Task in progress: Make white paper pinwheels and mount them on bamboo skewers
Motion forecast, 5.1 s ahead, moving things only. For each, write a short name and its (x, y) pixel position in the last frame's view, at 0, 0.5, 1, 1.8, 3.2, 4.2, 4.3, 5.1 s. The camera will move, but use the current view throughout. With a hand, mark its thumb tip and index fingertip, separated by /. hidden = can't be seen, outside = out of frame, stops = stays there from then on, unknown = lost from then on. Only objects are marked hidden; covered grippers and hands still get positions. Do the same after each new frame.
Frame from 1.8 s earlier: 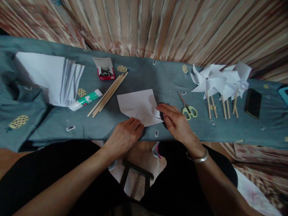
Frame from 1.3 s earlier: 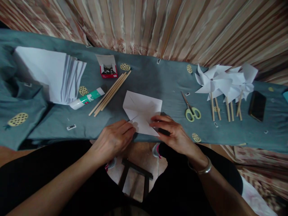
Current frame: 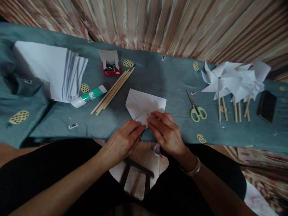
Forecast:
left hand: (140, 135)/(147, 128) (140, 135)/(147, 127) (139, 134)/(146, 127) (140, 133)/(147, 128) (140, 133)/(145, 127) (144, 139)/(146, 137) (143, 139)/(146, 137) (141, 141)/(152, 133)
right hand: (152, 125)/(146, 121) (150, 125)/(144, 121) (150, 124)/(144, 121) (146, 122)/(139, 117) (157, 105)/(149, 93) (165, 127)/(155, 122) (167, 127)/(155, 123) (155, 129)/(153, 129)

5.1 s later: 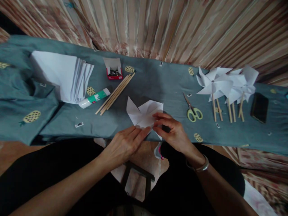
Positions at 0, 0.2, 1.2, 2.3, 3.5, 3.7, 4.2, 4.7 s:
left hand: (141, 139)/(151, 131) (141, 140)/(150, 134) (141, 138)/(147, 132) (142, 138)/(147, 132) (142, 137)/(147, 133) (142, 137)/(147, 132) (142, 137)/(147, 132) (130, 123)/(137, 121)
right hand: (154, 127)/(153, 128) (152, 125)/(150, 127) (151, 124)/(148, 124) (148, 125)/(143, 121) (150, 125)/(141, 118) (147, 125)/(140, 119) (160, 111)/(154, 99) (165, 114)/(163, 106)

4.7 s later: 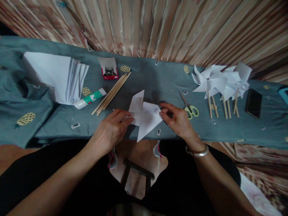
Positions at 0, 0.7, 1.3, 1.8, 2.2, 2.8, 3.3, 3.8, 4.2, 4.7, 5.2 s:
left hand: (127, 123)/(134, 120) (141, 137)/(144, 135) (135, 134)/(137, 133) (136, 137)/(138, 135) (137, 136)/(146, 128) (139, 134)/(145, 129) (139, 134)/(144, 130) (140, 134)/(144, 130) (135, 129)/(137, 124) (118, 129)/(124, 126) (130, 164)/(128, 152)
right hand: (161, 113)/(159, 105) (169, 119)/(163, 114) (162, 129)/(155, 126) (154, 125)/(152, 125) (148, 120)/(144, 120) (146, 119)/(142, 121) (146, 121)/(141, 121) (144, 122)/(139, 118) (146, 123)/(138, 118) (147, 122)/(139, 118) (148, 126)/(140, 119)

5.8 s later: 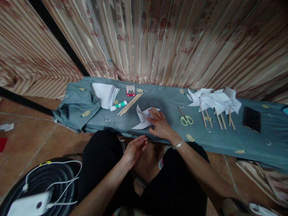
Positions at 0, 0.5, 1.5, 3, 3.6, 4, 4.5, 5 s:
white paper pinwheel: (146, 119) (147, 118) (148, 114) (147, 110) (104, 82) (99, 82) (97, 80) (97, 80)
left hand: (145, 140)/(145, 137) (138, 128)/(144, 129) (151, 119)/(149, 116) (147, 112)/(145, 111) (106, 84)/(104, 80) (100, 85)/(98, 83) (98, 84)/(96, 79) (99, 82)/(97, 79)
right hand: (151, 127)/(147, 121) (152, 122)/(146, 122) (146, 132)/(148, 117) (153, 123)/(155, 108) (152, 117)/(150, 114) (139, 109)/(136, 110) (129, 92)/(129, 93) (128, 93)/(129, 92)

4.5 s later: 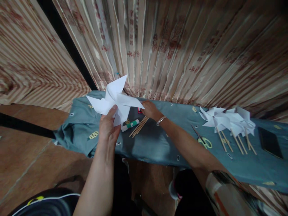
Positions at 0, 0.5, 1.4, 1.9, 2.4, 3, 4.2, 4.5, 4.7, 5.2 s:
white paper pinwheel: (116, 102) (116, 101) (119, 101) (123, 101) (122, 102) (125, 101) (171, 114) stops
left hand: (117, 106)/(115, 100) (118, 105)/(115, 100) (121, 105)/(117, 99) (124, 105)/(122, 100) (124, 105)/(122, 101) (127, 105)/(124, 101) (172, 115)/(167, 114) stops
right hand: (142, 109)/(140, 110) (140, 109)/(140, 108) (143, 105)/(141, 106) (141, 109)/(139, 105) (141, 107)/(138, 105) (149, 104)/(148, 108) (183, 137)/(180, 135) (182, 137)/(179, 138) (184, 137)/(180, 138) (192, 138)/(187, 135)

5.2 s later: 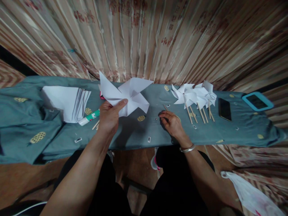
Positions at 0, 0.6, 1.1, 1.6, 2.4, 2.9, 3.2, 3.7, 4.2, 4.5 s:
white paper pinwheel: (128, 98) (131, 99) (137, 101) (137, 103) (138, 104) (139, 104) (140, 104) stops
small metal thumbtack: hidden hidden (147, 116) (141, 108) (142, 109) (143, 109) stops
left hand: (129, 99)/(125, 97) (131, 100)/(128, 100) (138, 104)/(135, 102) (140, 107)/(139, 105) (141, 108)/(139, 105) (142, 108)/(140, 105) (144, 111)/(141, 107) stops
right hand: (162, 119)/(158, 117) (158, 121)/(155, 121) (150, 116)/(148, 117) (144, 112)/(141, 112) (145, 111)/(143, 112) (144, 112)/(144, 112) (146, 111)/(145, 112) (146, 111)/(147, 110) (146, 110)/(167, 89) (145, 111)/(171, 90)

